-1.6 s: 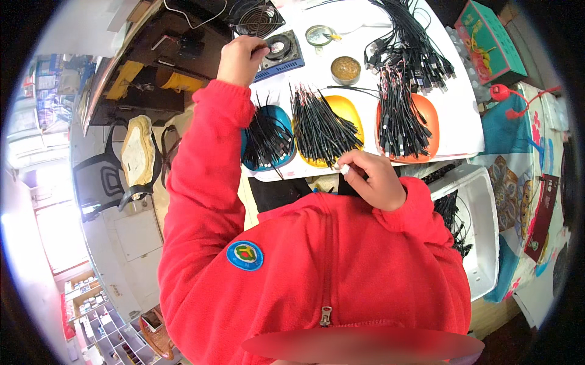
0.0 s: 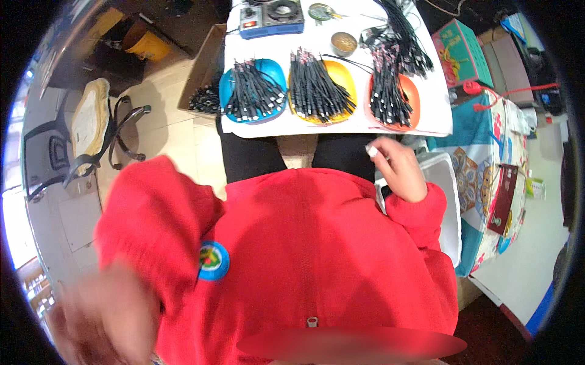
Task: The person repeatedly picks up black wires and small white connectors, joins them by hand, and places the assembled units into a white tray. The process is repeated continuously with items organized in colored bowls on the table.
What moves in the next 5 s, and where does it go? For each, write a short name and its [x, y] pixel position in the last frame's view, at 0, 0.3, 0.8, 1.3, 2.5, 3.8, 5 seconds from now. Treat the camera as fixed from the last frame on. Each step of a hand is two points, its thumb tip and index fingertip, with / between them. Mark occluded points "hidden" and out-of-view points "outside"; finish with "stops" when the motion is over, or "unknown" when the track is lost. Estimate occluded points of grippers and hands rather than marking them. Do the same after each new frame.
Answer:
short black cable: hidden hidden [231, 66] [288, 103] [328, 128] [338, 124] [341, 118]
short black cable: hidden hidden [327, 86] [341, 121] [333, 124] hidden hidden
left hand: [55, 292]/[39, 282] [248, 72]/[238, 72] [239, 59]/[235, 58] [288, 87]/[297, 82] [320, 130]/[328, 127] [334, 130]/[340, 126] [335, 121]/[344, 110]
right hand: [374, 154]/[377, 151] [326, 91]/[334, 88] [330, 91]/[335, 91] [343, 132]/[348, 128] [341, 122]/[339, 113] [360, 115]/[348, 110] [350, 130]/[348, 123]

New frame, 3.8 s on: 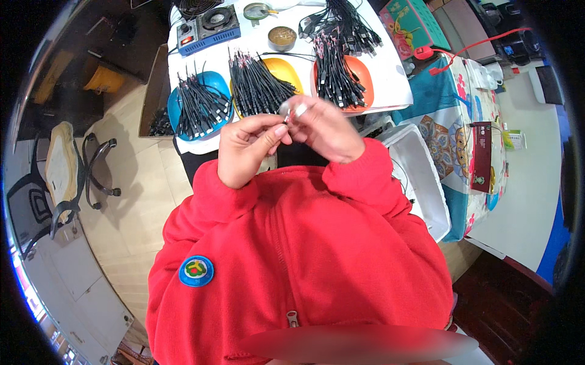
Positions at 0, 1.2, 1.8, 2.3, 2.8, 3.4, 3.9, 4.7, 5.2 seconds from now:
short black cable: [284, 121] [284, 115] [282, 119] [262, 112] [259, 109] [251, 125] [263, 143] [284, 121] [292, 125]
short black cable: hidden [293, 117] [288, 118] [344, 114] hidden hidden hidden hidden hidden
short black cable: hidden hidden hidden hidden hidden [333, 77] [314, 101] [288, 118] hidden
left hand: [280, 129]/[287, 122] [278, 119]/[286, 106] [277, 123]/[285, 118] [254, 113]/[263, 107] [255, 116]/[261, 111] [247, 126]/[252, 123] [261, 107]/[269, 101] [283, 131]/[288, 124] [283, 131]/[293, 125]
right hand: [306, 106]/[293, 105] [297, 124]/[294, 118] [293, 114]/[287, 116] [369, 115]/[368, 102] [500, 156]/[497, 154] [335, 67]/[341, 68] [317, 109]/[322, 104] [294, 124]/[297, 114] [298, 119]/[293, 115]

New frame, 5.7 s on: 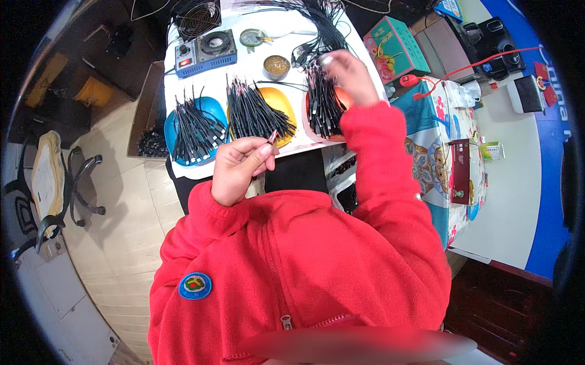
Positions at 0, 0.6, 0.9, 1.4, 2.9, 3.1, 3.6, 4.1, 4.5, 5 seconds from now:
short black cable: [271, 140] [261, 137] [284, 152] [262, 119] [293, 207] [296, 205] [296, 214] [301, 225] [298, 226] [290, 199]
long black USB cable: hidden [356, 62] [331, 181] [266, 193] [305, 206] hidden hidden hidden hidden hidden
left hand: [268, 149]/[276, 152] [259, 145]/[270, 148] [284, 130]/[297, 130] [250, 143]/[266, 135] [287, 209]/[295, 201] [291, 208]/[300, 199] [291, 220]/[301, 215] [299, 235]/[304, 228] [295, 232]/[301, 226] [289, 207]/[294, 204]
right hand: [325, 62]/[323, 57] [361, 48]/[357, 54] [333, 147]/[329, 155] [264, 186]/[266, 179] [313, 208]/[309, 195] [308, 205]/[306, 197] [308, 213]/[299, 204] [311, 219]/[297, 210] [308, 221]/[293, 206] [300, 185]/[293, 186]

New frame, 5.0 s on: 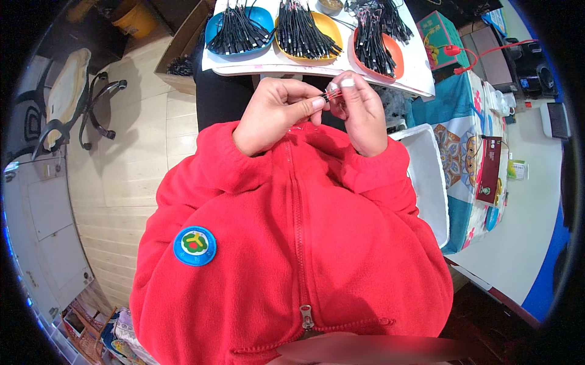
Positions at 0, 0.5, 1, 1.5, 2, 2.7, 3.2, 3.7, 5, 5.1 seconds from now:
short black cable: [325, 97] [321, 114] [331, 126] [328, 111] [330, 115] [321, 130] [315, 124] [316, 128] [323, 127] [323, 127]
left hand: [323, 100]/[329, 103] [315, 117]/[319, 119] [326, 128]/[331, 131] [317, 116]/[320, 108] [317, 121]/[325, 110] [314, 130]/[323, 134] [306, 123]/[315, 120] [308, 130]/[317, 127] [317, 129]/[327, 123] [317, 128]/[327, 123]
right hand: [340, 82]/[331, 87] [381, 78]/[369, 78] [345, 123]/[350, 115] [350, 113]/[355, 105] [343, 115]/[333, 116] [333, 136]/[335, 119] [354, 115]/[358, 101] [347, 118]/[356, 105] [339, 131]/[338, 122] [340, 130]/[341, 119]

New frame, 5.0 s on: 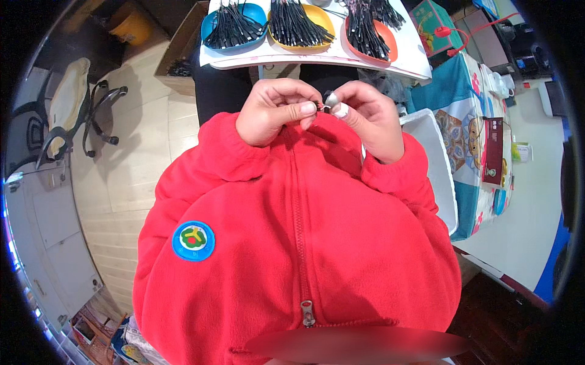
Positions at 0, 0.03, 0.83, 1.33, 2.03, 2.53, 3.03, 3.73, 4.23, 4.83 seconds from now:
short black cable: [319, 107] [319, 106] [333, 41] [297, 5] hidden hidden outside outside outside [472, 122]
left hand: [314, 109]/[323, 103] [313, 108]/[323, 102] [323, 44]/[332, 41] outside [311, 1]/[313, 0] [313, 0]/outside outside outside outside [340, 4]/outside
right hand: [336, 109]/[334, 101] [336, 108]/[336, 97] [341, 41]/[341, 36] [338, 29]/[333, 30] [322, 42]/[321, 39] [321, 45]/[318, 43] [319, 51]/[316, 50] [318, 51]/[316, 51] [323, 46]/[317, 44] [506, 140]/[491, 126]

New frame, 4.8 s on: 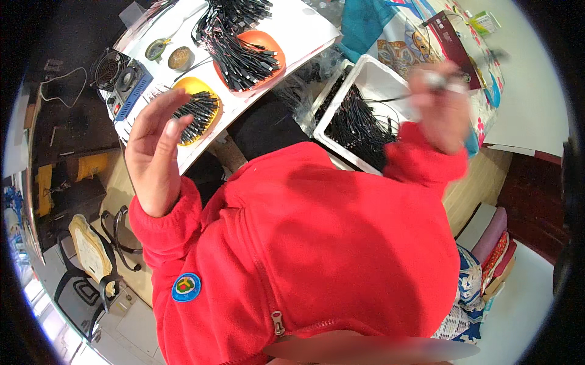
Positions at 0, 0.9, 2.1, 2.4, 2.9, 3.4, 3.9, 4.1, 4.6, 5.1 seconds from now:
short black cable: hidden hidden [134, 144] [136, 152] [150, 159] [163, 161] [176, 163] [171, 145] [169, 153] [178, 151]
short black cable: hidden hidden [188, 91] [177, 85] [200, 88] [188, 132] [173, 153] [170, 135] [169, 147] [178, 146]
left hand: [173, 123]/[171, 97] [141, 139]/[136, 149] [131, 143]/[130, 142] [128, 144]/[131, 139] [137, 148]/[144, 138] [147, 146]/[149, 138] [162, 143]/[163, 135] [169, 145]/[170, 138] [166, 158]/[169, 152] [177, 158]/[179, 156]
right hand: [451, 91]/[422, 84] [332, 115]/[343, 117] [183, 86]/[187, 81] [172, 81]/[168, 75] [193, 70]/[198, 64] [179, 113]/[179, 110] [177, 142]/[177, 136] [174, 130]/[170, 122] [172, 139]/[167, 136] [178, 143]/[173, 135]

